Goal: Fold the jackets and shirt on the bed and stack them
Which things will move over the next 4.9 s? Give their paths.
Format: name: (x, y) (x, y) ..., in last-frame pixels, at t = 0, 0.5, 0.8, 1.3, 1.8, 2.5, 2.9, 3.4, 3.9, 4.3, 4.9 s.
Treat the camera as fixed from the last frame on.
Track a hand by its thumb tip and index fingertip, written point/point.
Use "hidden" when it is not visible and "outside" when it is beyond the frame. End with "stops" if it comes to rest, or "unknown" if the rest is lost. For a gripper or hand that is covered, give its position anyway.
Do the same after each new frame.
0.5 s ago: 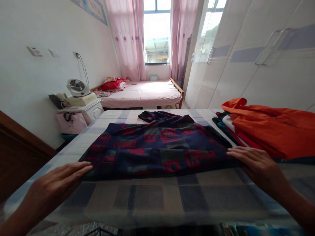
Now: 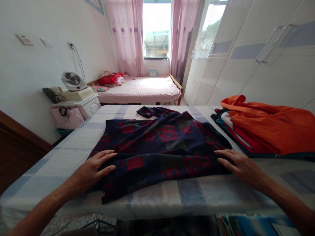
left hand: (113, 165)/(117, 154) (99, 158)/(98, 159) (94, 156)/(94, 153) unknown
right hand: (219, 160)/(214, 153) (212, 154)/(211, 153) (210, 154)/(209, 155) (213, 155)/(210, 154) (213, 154)/(208, 150) (184, 112)/(187, 112) (180, 112)/(181, 114) (184, 113)/(185, 116) (206, 143)/(204, 141) (207, 147)/(204, 143) (156, 131)/(154, 128)

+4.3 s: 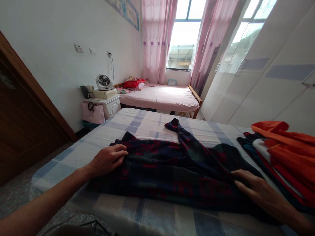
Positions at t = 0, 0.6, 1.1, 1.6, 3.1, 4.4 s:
left hand: (122, 152)/(128, 151) (128, 135)/(127, 138) (124, 130)/(120, 135) (124, 148)/(120, 150) (117, 120)/(117, 123) (165, 141)/(167, 137)
right hand: (234, 178)/(230, 173) (173, 144)/(171, 140) (176, 139)/(174, 141) (177, 140)/(174, 141) (178, 137)/(176, 138) (223, 147)/(227, 147)

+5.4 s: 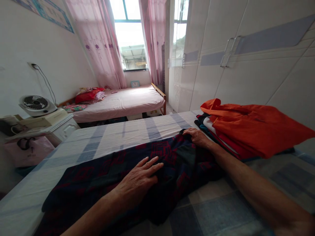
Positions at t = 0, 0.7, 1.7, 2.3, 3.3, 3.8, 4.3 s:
navy shirt with red and green pattern: (145, 177) (143, 180) (146, 182) (144, 182) (143, 181) (141, 185) (142, 185)
left hand: (151, 182)/(161, 185) (106, 172)/(106, 166) (107, 161)/(109, 160) (87, 179)/(79, 166) (72, 168)/(67, 158) (82, 186)/(80, 173) (79, 182)/(76, 166)
right hand: (194, 138)/(183, 135) (184, 141)/(182, 141) (183, 140)/(183, 142) (182, 141)/(182, 144) (181, 139)/(182, 141) (179, 139)/(178, 138) (161, 155)/(162, 153)

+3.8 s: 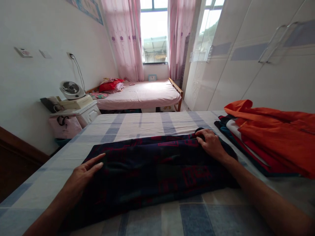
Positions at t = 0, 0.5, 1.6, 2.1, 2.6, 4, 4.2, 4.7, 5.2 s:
navy shirt with red and green pattern: (155, 173) (156, 173) (155, 168) (155, 174) (153, 164) (141, 157) (153, 177) (159, 173) (158, 172)
left hand: (106, 161)/(104, 151) (105, 158)/(103, 144) (151, 182)/(146, 165) (156, 178)/(151, 161) (169, 153)/(176, 145) (103, 141)/(109, 137) (121, 149)/(123, 143) (149, 194)/(152, 176) (148, 192)/(150, 176)
right hand: (197, 138)/(195, 137) (177, 150)/(177, 147) (233, 165)/(233, 165) unknown

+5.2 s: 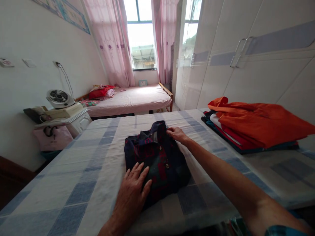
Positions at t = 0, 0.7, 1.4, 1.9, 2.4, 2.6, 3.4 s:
left hand: (149, 179)/(149, 166) (162, 139)/(161, 134) (151, 172)/(149, 156) (134, 149)/(131, 143) (130, 149)/(127, 143) stops
right hand: (166, 131)/(166, 132) (189, 170)/(185, 171) (174, 171)/(167, 156) (164, 146)/(163, 138) (169, 145)/(167, 139) (169, 145)/(167, 139) (182, 200)/(176, 197)

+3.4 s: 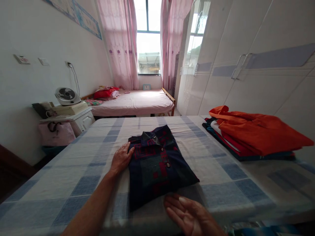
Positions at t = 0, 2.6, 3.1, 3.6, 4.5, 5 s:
navy shirt with red and green pattern: (158, 167) (256, 125) stops
left hand: (132, 148)/(130, 143) (132, 151)/(131, 147) (63, 164)/(56, 163) (86, 150)/(85, 147) (137, 151)/(137, 146) (138, 151)/(137, 145)

